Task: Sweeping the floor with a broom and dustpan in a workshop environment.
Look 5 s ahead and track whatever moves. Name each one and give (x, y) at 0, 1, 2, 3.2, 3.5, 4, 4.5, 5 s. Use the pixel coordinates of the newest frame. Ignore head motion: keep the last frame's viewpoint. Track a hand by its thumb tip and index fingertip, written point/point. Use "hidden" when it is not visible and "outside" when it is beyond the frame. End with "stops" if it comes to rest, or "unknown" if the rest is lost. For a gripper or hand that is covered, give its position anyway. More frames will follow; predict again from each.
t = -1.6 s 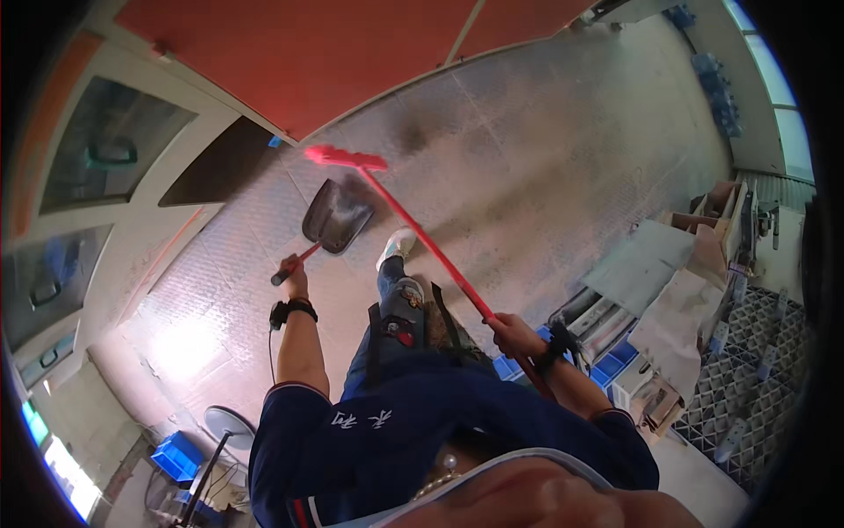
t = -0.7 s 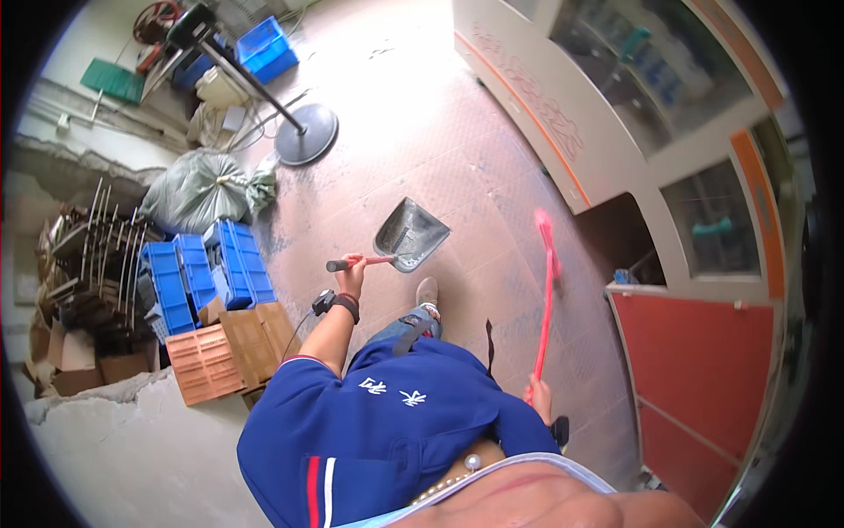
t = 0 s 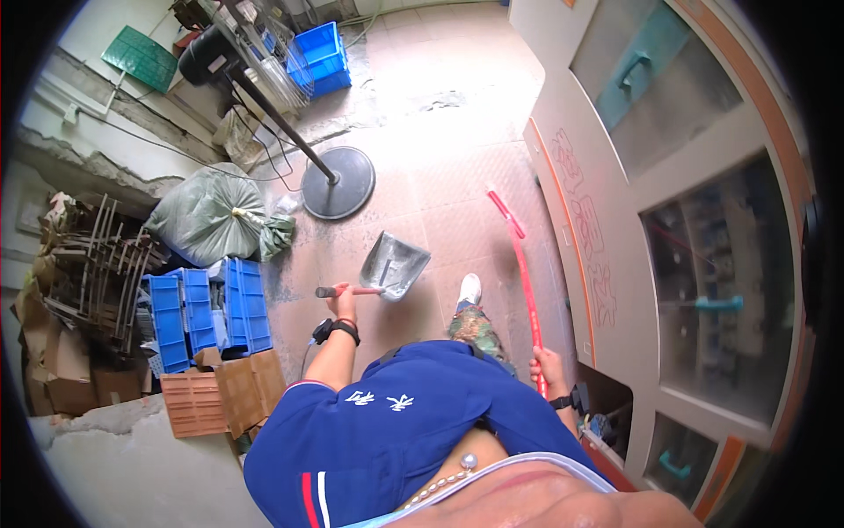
red broom: (526, 284) (477, 11) outside outside outside outside outside outside
dark dustpan with red handle: (392, 268) (400, 31) outside outside outside outside outside outside
left hand: (352, 285)/(348, 281) (373, 38)/(370, 38) outside outside outside outside outside outside
right hand: (537, 345)/(537, 351) (490, 21)/(491, 25) outside outside outside outside outside outside

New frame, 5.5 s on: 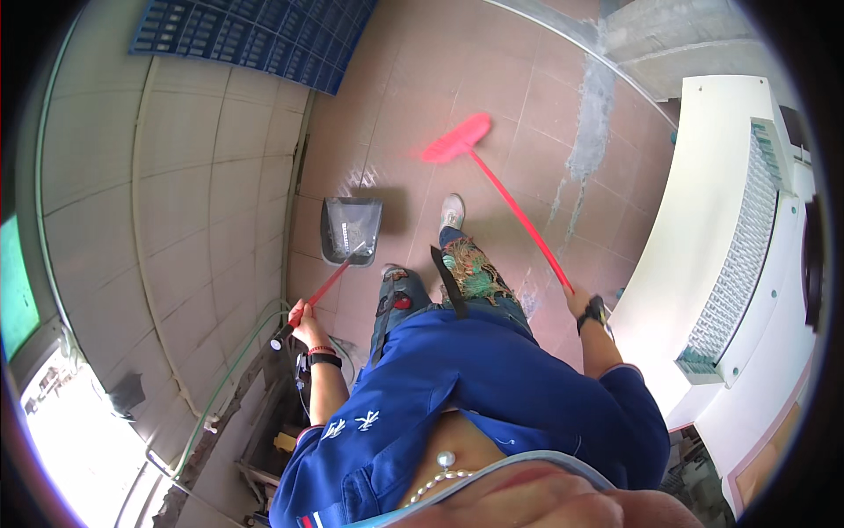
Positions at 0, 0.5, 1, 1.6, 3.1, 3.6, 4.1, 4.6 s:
red broom: (516, 211) (552, 174) (490, 32) (613, 111) (595, 56) (639, 58) (605, 29) (582, 70)
dark dustpan with red handle: (351, 234) (382, 143) (388, 63) (476, 1) outside outside outside outside
left hand: (307, 305)/(300, 302) (320, 199)/(314, 195) (316, 103)/(311, 99) outside outside outside outside outside
right hand: (564, 287)/(566, 286) (585, 267)/(584, 269) (536, 81)/(537, 88) (605, 161)/(594, 168) (582, 67)/(574, 75) (624, 60)/(615, 62) (588, 38)/(583, 44) (577, 99)/(573, 107)

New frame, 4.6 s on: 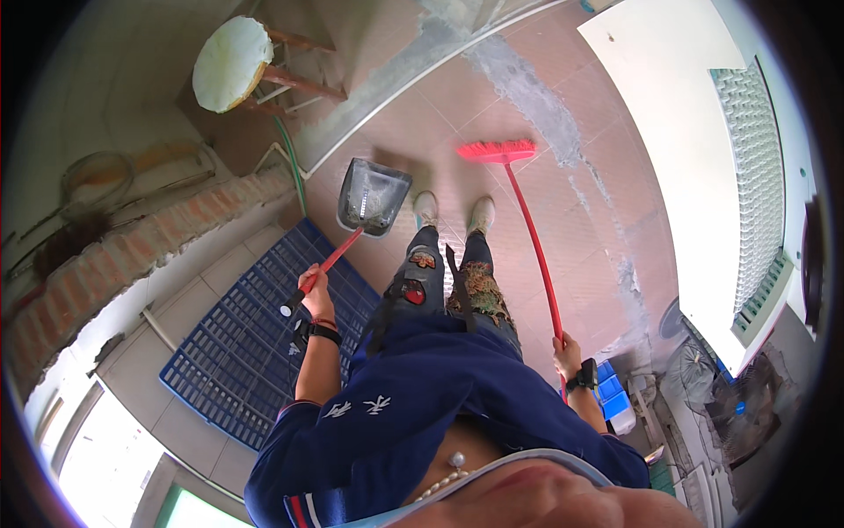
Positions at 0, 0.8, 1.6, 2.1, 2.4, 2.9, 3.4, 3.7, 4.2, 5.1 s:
red broom: (535, 240) (526, 227) (640, 201) (626, 191) (563, 281) (545, 311) (656, 239) (618, 266) (519, 324) (568, 261)
dark dustpan with red handle: (372, 201) (381, 252) (455, 200) (434, 218) (444, 220) (469, 192) (532, 189) (531, 181) (531, 189) (546, 210)
left hand: (321, 270)/(317, 270) (334, 305)/(330, 303) (383, 274)/(379, 272) (375, 283)/(370, 280) (372, 256)/(367, 251) (394, 218)/(390, 213) (455, 230)/(452, 224) (458, 208)/(455, 201) (476, 171)/(476, 169) (499, 200)/(504, 199)
right hand: (556, 335)/(557, 332) (579, 305)/(579, 301) (626, 224)/(624, 222) (605, 244)/(598, 249) (530, 378)/(526, 375) (503, 397)/(497, 397) (635, 264)/(627, 266) (589, 313)/(580, 318) (461, 393)/(455, 392) (538, 318)/(536, 317)

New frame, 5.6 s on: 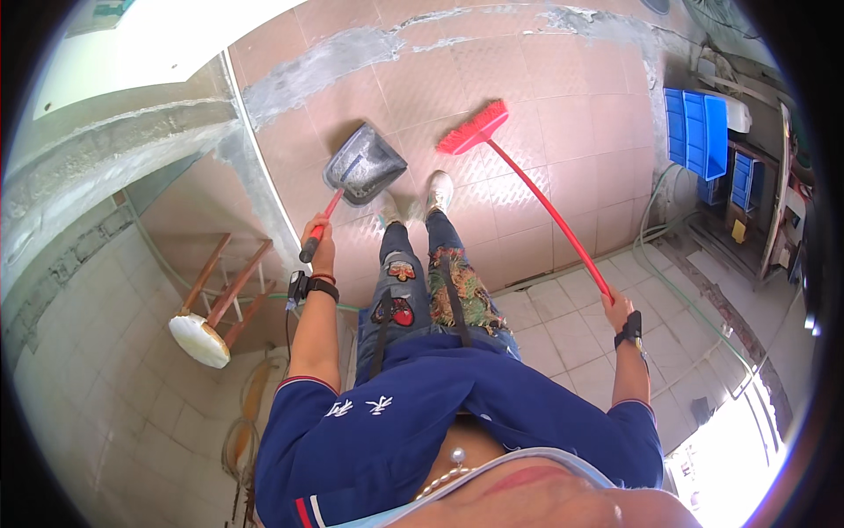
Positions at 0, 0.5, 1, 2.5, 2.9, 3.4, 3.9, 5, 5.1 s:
red broom: (545, 202) (527, 115) (536, 223) (516, 275) (499, 287) (447, 274) (454, 271) (462, 320) (442, 312)
dark dustpan with red handle: (363, 166) (424, 141) (435, 149) (425, 179) (403, 166) (399, 174) (368, 181) (376, 189) (370, 192)
left hand: (328, 225)/(326, 222) (381, 199)/(380, 195) (391, 194)/(392, 190) (379, 193)/(381, 191) (353, 187)/(357, 187) (351, 190)/(355, 190) (319, 209)/(322, 208) stops
right hand: (603, 296)/(606, 286) (558, 197)/(558, 195) (546, 316)/(547, 313) (499, 348)/(489, 350) (480, 345)/(471, 347) (459, 369)/(445, 374) (451, 347)/(446, 353) (449, 388)/(437, 389) (437, 390)/(424, 391)

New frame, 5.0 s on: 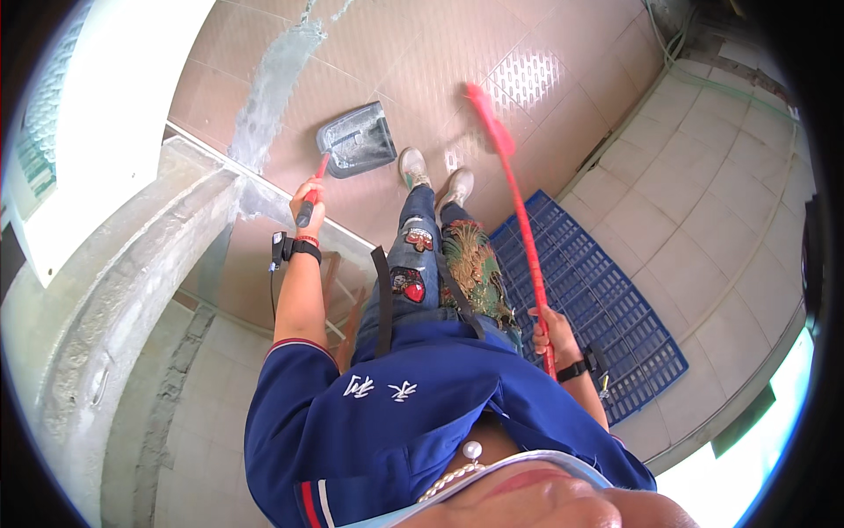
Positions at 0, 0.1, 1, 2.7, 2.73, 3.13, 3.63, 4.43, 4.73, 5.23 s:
red broom: (522, 218) (492, 219) (441, 229) (226, 421) (222, 420) (183, 411) (184, 422) (256, 451) (290, 446) (330, 423)
dark dustpan with red handle: (353, 141) (351, 147) (331, 194) (247, 423) (243, 423) (210, 403) (224, 407) (272, 447) (292, 446) (319, 444)
left hand: (317, 194)/(319, 192) (314, 195)/(316, 192) (307, 237)/(307, 237) (268, 425)/(269, 424) (263, 425)/(264, 424) (231, 411)/(234, 410) (240, 414)/(242, 413) (272, 445)/(274, 444) (281, 444)/(284, 444) (301, 446)/(304, 445)
right hand: (547, 305)/(535, 312) (532, 313)/(518, 321) (510, 324)/(498, 332) (228, 428)/(234, 420) (225, 428)/(231, 420) (182, 416)/(185, 411) (179, 428)/(181, 424) (232, 455)/(229, 453) (272, 450)/(270, 448) (305, 438)/(304, 435)

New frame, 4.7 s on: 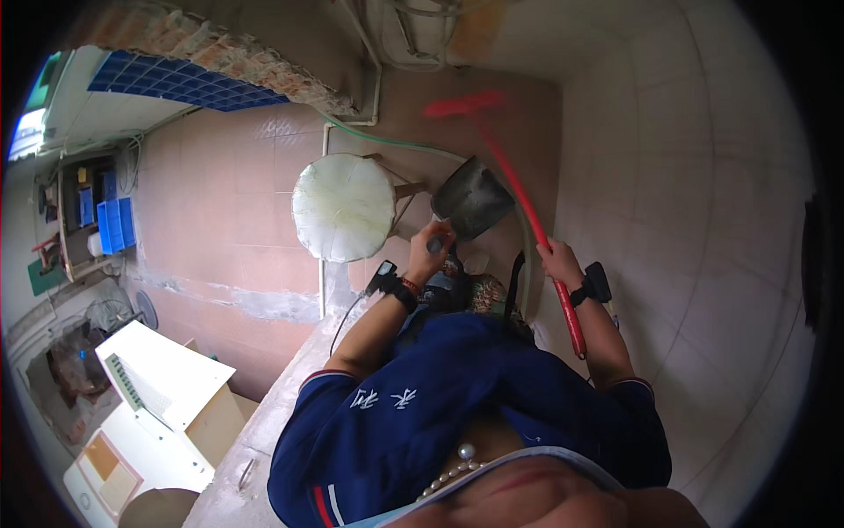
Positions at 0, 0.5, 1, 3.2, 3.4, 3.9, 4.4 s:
red broom: (520, 195) (454, 109) (578, 175) (595, 270) (582, 219) (556, 300) (546, 310)
dark dustpan with red handle: (471, 202) (428, 137) (456, 122) (547, 161) (563, 166) (538, 216) (520, 264)
left hand: (451, 240)/(447, 232) (425, 190)/(423, 181) (446, 175)/(441, 168) (498, 203)/(493, 196) (503, 226)/(497, 218) (464, 265)/(457, 252) (429, 301)/(425, 291)
right hand: (537, 247)/(540, 252) (514, 152)/(516, 153) (625, 239)/(627, 238) (608, 350)/(599, 354) (596, 278)/(593, 283) (560, 363)/(551, 366) (540, 354)/(531, 357)

